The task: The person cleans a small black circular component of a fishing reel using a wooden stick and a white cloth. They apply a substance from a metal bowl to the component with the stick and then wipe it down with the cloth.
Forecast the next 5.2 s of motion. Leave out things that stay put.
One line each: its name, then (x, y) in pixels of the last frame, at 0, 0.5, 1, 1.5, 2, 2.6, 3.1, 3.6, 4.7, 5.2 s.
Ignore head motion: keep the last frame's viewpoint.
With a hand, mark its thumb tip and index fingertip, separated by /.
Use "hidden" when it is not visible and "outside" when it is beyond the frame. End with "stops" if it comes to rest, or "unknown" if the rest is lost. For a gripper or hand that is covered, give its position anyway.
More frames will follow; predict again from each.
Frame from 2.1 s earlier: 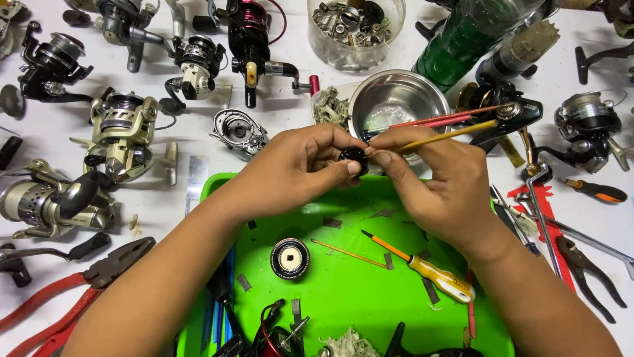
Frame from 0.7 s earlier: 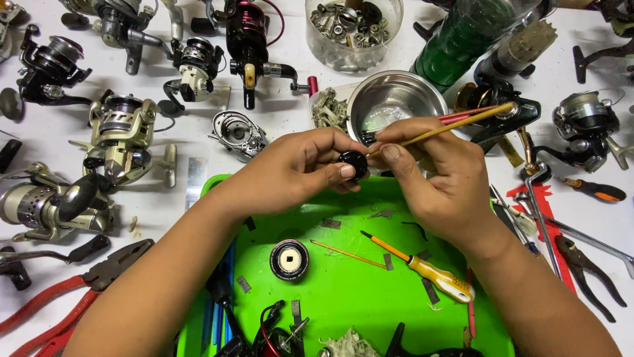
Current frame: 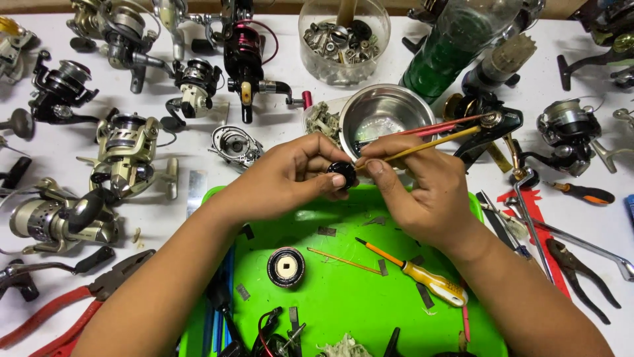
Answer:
long wooden stick: (419, 148) (405, 156) (411, 155) (408, 159) (421, 154) (430, 150) (431, 154) (416, 168) (424, 161) (429, 161)
left hand: (339, 181)/(350, 165) (338, 182)/(345, 166) (337, 186)/(344, 164) (337, 181)/(341, 157) (333, 184)/(339, 155) (336, 189)/(340, 153) (339, 195)/(339, 157) (339, 200)/(345, 163) (342, 193)/(352, 164) (337, 182)/(354, 156)
right hand: (374, 163)/(366, 155) (368, 162)/(352, 154) (368, 159)/(355, 150) (364, 163)/(353, 154) (371, 156)/(362, 148) (376, 155)/(368, 150) (372, 156)/(366, 150) (364, 164)/(363, 156) (371, 163)/(367, 156) (376, 160)/(368, 155)

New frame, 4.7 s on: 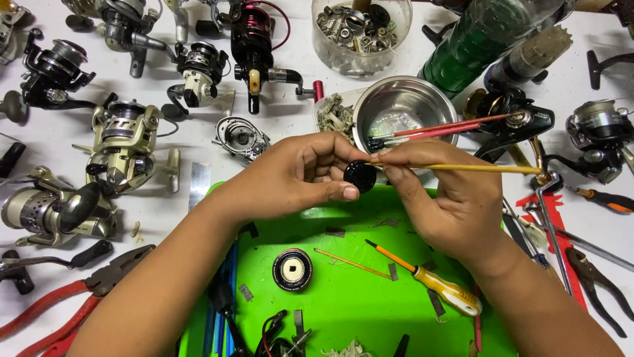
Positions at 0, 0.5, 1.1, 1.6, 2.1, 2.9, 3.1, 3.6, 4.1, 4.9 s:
small black round reel knob: (360, 176) (360, 172) (356, 164) (356, 163) (355, 163) (354, 170) (354, 171) (353, 174) (355, 173) (359, 167)
long wooden stick: (453, 168) (459, 167) (455, 163) (453, 166) (467, 157) (450, 156) (446, 164) (444, 158) (440, 156) (440, 170)
left hand: (356, 196)/(367, 165) (352, 184)/(371, 156) (344, 161)/(373, 154) (344, 161)/(373, 152) (345, 161)/(373, 154) (345, 164)/(374, 161) (347, 164)/(373, 168) (349, 167)/(374, 165) (351, 168)/(375, 153) (355, 174)/(375, 152)
right hand: (392, 166)/(387, 158) (397, 163)/(389, 157) (395, 162)/(389, 156) (392, 162)/(387, 155) (402, 157)/(397, 152) (391, 163)/(384, 157) (385, 167)/(381, 159) stops

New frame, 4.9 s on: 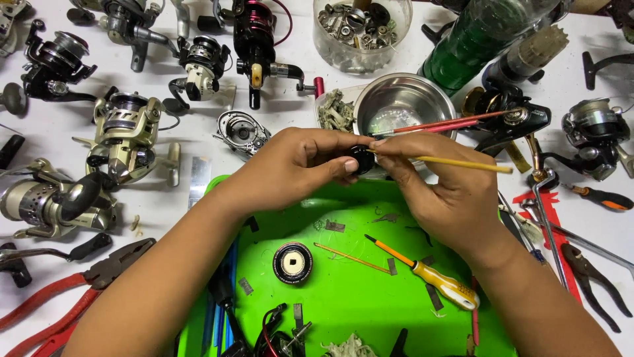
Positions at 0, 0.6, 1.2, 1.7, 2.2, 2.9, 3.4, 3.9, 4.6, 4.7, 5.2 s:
long wooden stick: (441, 161) (463, 142) (483, 130) (531, 154) (454, 241) (414, 351) outside outside hidden hidden hidden
white cloth: hidden hidden hidden outside outside outside outside outside outside outside (418, 331)
left hand: (356, 166)/(376, 145) (358, 175)/(377, 137) (356, 184)/(372, 142) (357, 191)/(360, 150) (352, 181)/(356, 138) (355, 178)/(344, 145) (357, 178)/(343, 146) (355, 180)/(342, 147) (356, 181)/(358, 141) (357, 183)/(356, 143) (358, 188)/(363, 146)
right hand: (383, 155)/(381, 147) (402, 143)/(395, 137) (415, 141)/(403, 134) (502, 161)/(484, 127) (444, 287)/(436, 234) (430, 338)/(404, 319) outside outside outside outside (628, 346)/(623, 347)

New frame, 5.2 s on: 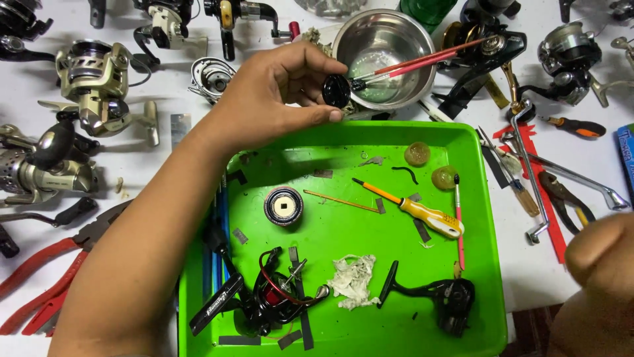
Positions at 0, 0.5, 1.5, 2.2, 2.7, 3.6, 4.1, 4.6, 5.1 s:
small black round reel knob: (336, 91) (351, 104) (351, 105) (356, 111) (358, 108) (356, 105) (359, 111) (355, 110) (345, 97)
white cloth: (404, 234) (385, 166) (370, 126) (363, 139) (366, 133) (369, 130) (369, 132) (370, 131) (351, 142)
left hand: (341, 119)/(343, 74) (349, 134)/(369, 81) (345, 134)/(360, 85) (354, 137)/(365, 89) (354, 136)/(365, 87) (353, 129)/(363, 90) (355, 132)/(363, 96) (360, 135)/(371, 92) (356, 118)/(379, 82)
right hand: (594, 252)/(591, 256) (414, 126)/(410, 109) (379, 95)/(384, 93) (379, 105)/(375, 96) (385, 101)/(380, 88) (386, 92)/(386, 87) (383, 93)/(389, 94) (396, 117)/(384, 86) (370, 126)/(356, 120)

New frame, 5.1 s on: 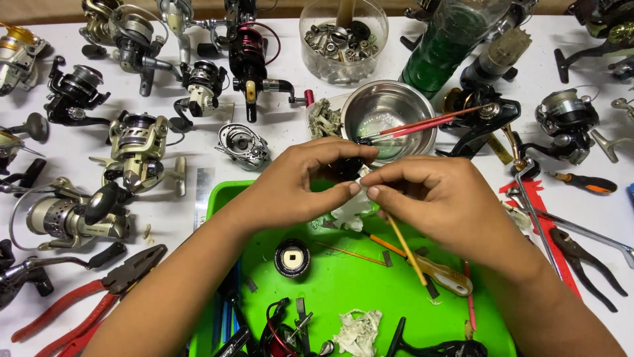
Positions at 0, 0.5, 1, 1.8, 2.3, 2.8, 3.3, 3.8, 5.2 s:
long wooden stick: (396, 230) (425, 172) (439, 159) (438, 178) (441, 177) (438, 173) (447, 177) (446, 184) (451, 193)
white cloth: (353, 206) (348, 202) (351, 200) (360, 198) (367, 195) (362, 199) (362, 196) (365, 196) (357, 199)
left hand: (357, 187)/(377, 155) (350, 176)/(367, 156) (350, 174)/(369, 155) (359, 183)/(374, 146) (359, 189)/(368, 142) (358, 190)/(356, 154) (358, 193)/(359, 153) (359, 192)/(358, 153) (358, 193)/(353, 153)
right hand: (370, 193)/(358, 185) (369, 177)/(357, 166) (377, 169)/(371, 165) (377, 168)/(373, 165) (381, 166)/(373, 158) (381, 167)/(372, 161) (387, 170)/(379, 167) (384, 169)/(377, 166) (385, 178)/(380, 174)

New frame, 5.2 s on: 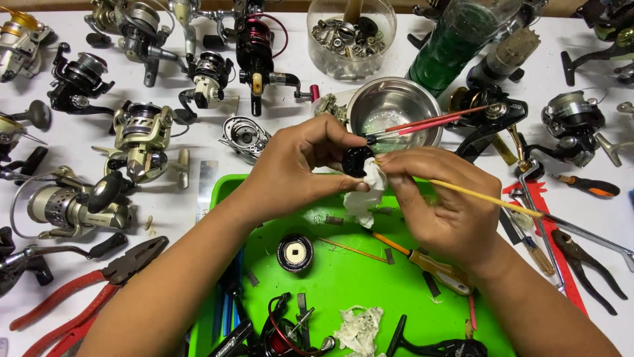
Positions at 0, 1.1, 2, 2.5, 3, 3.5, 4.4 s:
left hand: (365, 188)/(361, 148) (362, 182)/(361, 138) (365, 183)/(366, 142) (362, 176)/(365, 139) (363, 174)/(368, 141) (361, 180)/(374, 139) (360, 175)/(363, 137)

